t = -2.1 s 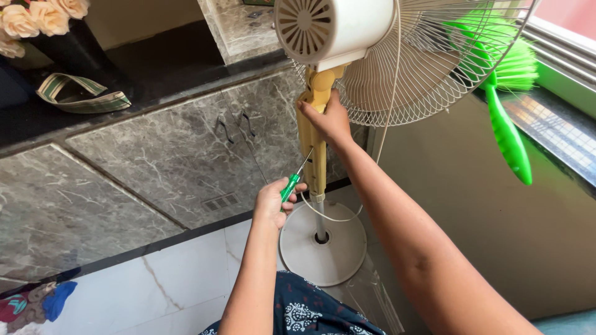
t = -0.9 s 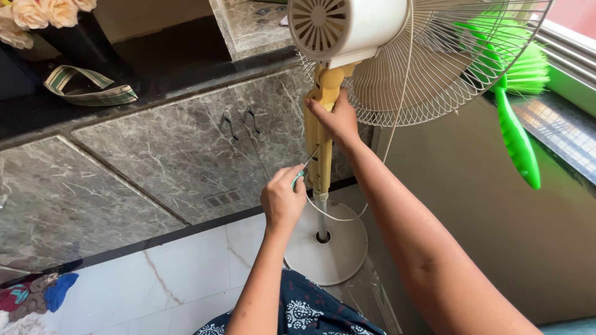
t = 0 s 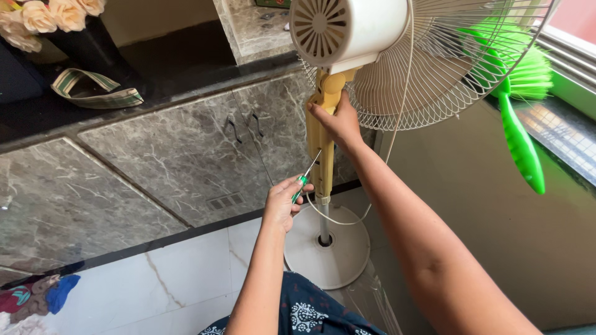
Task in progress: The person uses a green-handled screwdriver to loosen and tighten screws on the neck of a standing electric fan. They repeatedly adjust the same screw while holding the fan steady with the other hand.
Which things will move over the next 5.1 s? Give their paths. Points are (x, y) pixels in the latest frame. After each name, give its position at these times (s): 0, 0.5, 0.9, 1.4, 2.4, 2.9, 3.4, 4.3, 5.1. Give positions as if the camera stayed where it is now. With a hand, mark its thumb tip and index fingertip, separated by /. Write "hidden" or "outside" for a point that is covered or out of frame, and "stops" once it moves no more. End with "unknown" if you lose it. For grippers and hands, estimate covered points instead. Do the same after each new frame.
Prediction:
green-handled screwdriver: (304, 179) (301, 183) (324, 177) (302, 193) (287, 196) (303, 176) (315, 163) (330, 154) (335, 169)
white and yellow standing fan: (330, 91) (315, 92) (334, 84) (320, 89) (356, 82) (353, 98) (356, 97) (352, 93) (352, 93)
left hand: (300, 182)/(304, 176) (302, 186)/(303, 177) (326, 181)/(327, 172) (307, 198)/(305, 184) (292, 202)/(290, 190) (307, 181)/(306, 166) (313, 168)/(318, 155) (337, 174)/(328, 150) (327, 173)/(350, 180)
right hand: (311, 106)/(328, 92) (300, 111)/(311, 88) (324, 105)/(328, 91) (294, 97)/(330, 86) (343, 95)/(345, 84) (344, 121)/(340, 106) (342, 116)/(347, 113) (364, 95)/(383, 102) (336, 145)/(333, 155)

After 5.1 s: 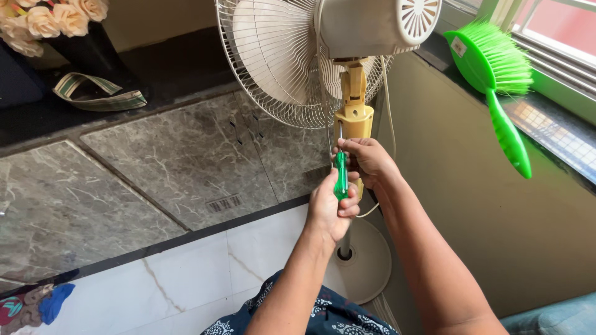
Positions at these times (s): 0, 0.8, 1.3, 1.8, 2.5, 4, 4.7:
green-handled screwdriver: (341, 161) (340, 163) (346, 163) (337, 161) (343, 162) (335, 151) (353, 138)
left hand: (335, 164)/(356, 170) (336, 168)/(349, 171) (334, 164)/(341, 163) (351, 180)/(338, 173) (356, 183)/(352, 184) (333, 158)/(330, 147) (352, 148)/(345, 137)
right hand: (341, 140)/(338, 150) (339, 139)/(337, 151) (341, 135)/(338, 148) (335, 143)/(342, 156) (338, 141)/(336, 151) (357, 93)/(348, 92) (361, 97)/(348, 100)

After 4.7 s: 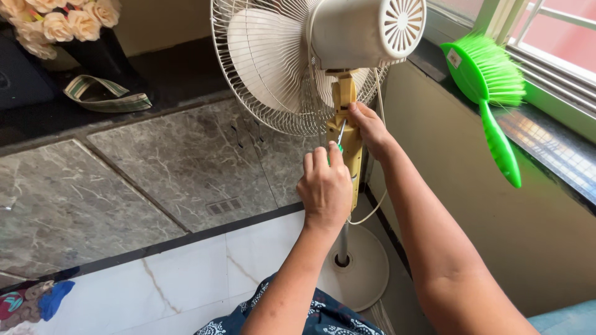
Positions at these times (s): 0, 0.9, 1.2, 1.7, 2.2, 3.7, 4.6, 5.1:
green-handled screwdriver: (339, 146) (345, 159) (344, 149) (349, 153) (345, 150) (338, 158) (321, 195) (340, 194)
left hand: (337, 155)/(331, 145) (341, 163)/(349, 157) (337, 151)/(346, 145) (355, 156)/(344, 136) (353, 163)/(343, 144) (341, 168)/(330, 149) (323, 197)/(325, 192) (334, 194)/(346, 188)
right hand: (352, 106)/(340, 109) (352, 104)/(339, 108) (352, 106)/(340, 109) (351, 105)/(339, 108) (340, 119)/(336, 109) (354, 105)/(342, 111) stops

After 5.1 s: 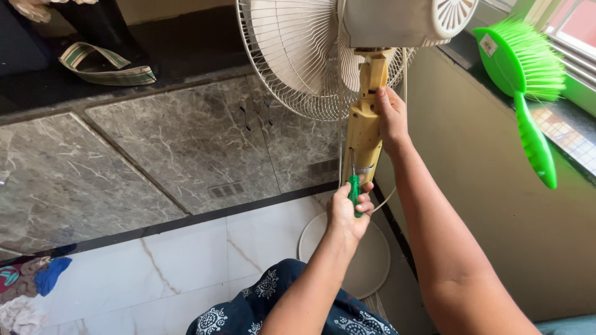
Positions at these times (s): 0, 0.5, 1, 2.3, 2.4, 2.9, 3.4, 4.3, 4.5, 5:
green-handled screwdriver: (354, 181) (349, 168) (353, 175) (347, 179) (345, 176) (352, 180) (349, 174) (353, 175) (351, 176) (359, 177)
left hand: (348, 181)/(361, 176) (351, 185)/(345, 165) (356, 181)/(355, 165) (345, 179)/(359, 185) (347, 183)/(349, 193) (348, 184)/(363, 190) (347, 175)/(362, 181) (359, 183)/(348, 165) (354, 175)/(362, 171) (351, 170)/(358, 166)
right hand: (382, 88)/(369, 96) (381, 87)/(367, 91) (379, 87)/(367, 94) (350, 156)/(344, 161) (350, 155)/(344, 161) (352, 155)/(348, 161) (365, 104)/(366, 95) stops

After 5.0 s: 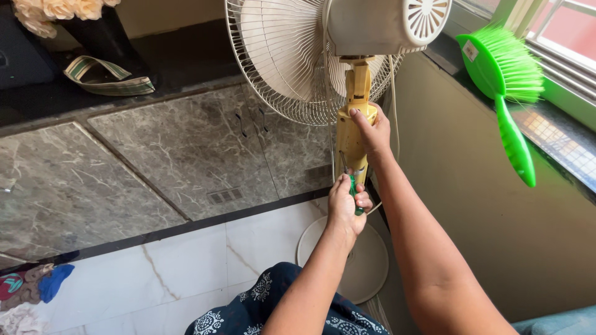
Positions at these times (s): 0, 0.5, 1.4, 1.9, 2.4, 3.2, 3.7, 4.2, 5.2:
green-handled screwdriver: (352, 181) (349, 181) (334, 170) (332, 159) (343, 158) (334, 156) (339, 160) (338, 158) (339, 155)
left hand: (344, 174)/(351, 170) (345, 173)/(354, 172) (337, 180)/(331, 173) (337, 162)/(334, 153) (337, 153)/(348, 147) (342, 170)/(328, 147) (347, 159)/(343, 143) (347, 155)/(347, 147) (336, 156)/(345, 158)
right hand: (353, 111)/(359, 104) (354, 112)/(358, 104) (355, 113)/(359, 104) (354, 114)/(359, 105) (352, 114)/(357, 104) (353, 116)/(357, 106) (342, 129)/(360, 112) (348, 136)/(364, 105) (348, 134)/(368, 105)

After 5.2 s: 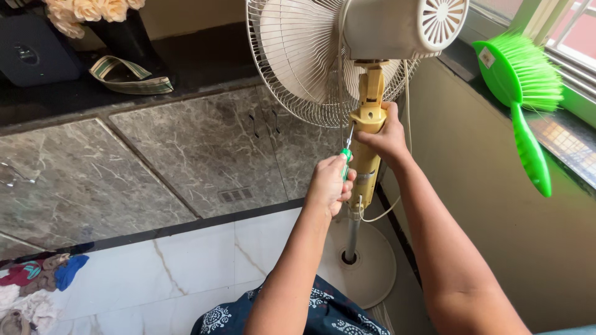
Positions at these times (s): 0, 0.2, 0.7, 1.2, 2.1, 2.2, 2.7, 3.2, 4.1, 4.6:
green-handled screwdriver: (346, 154) (347, 150) (345, 150) (346, 161) (345, 158) (341, 160) (346, 141) (344, 155) (346, 144) (345, 153)
left hand: (343, 154)/(352, 158) (346, 168)/(334, 146) (350, 164)/(340, 145) (353, 167)/(339, 152) (346, 159)/(355, 162) (346, 157)/(344, 160) (343, 156)/(331, 147) (338, 154)/(352, 152) (346, 145)/(342, 126) (339, 146)/(351, 144)
right hand: (356, 133)/(377, 104) (354, 131)/(376, 107) (357, 127)/(373, 106) (349, 121)/(377, 107) (378, 111)/(375, 111) (379, 111)/(376, 111) (349, 120)/(375, 111) (349, 120)/(375, 108) (348, 137)/(375, 108) (351, 136)/(375, 108)

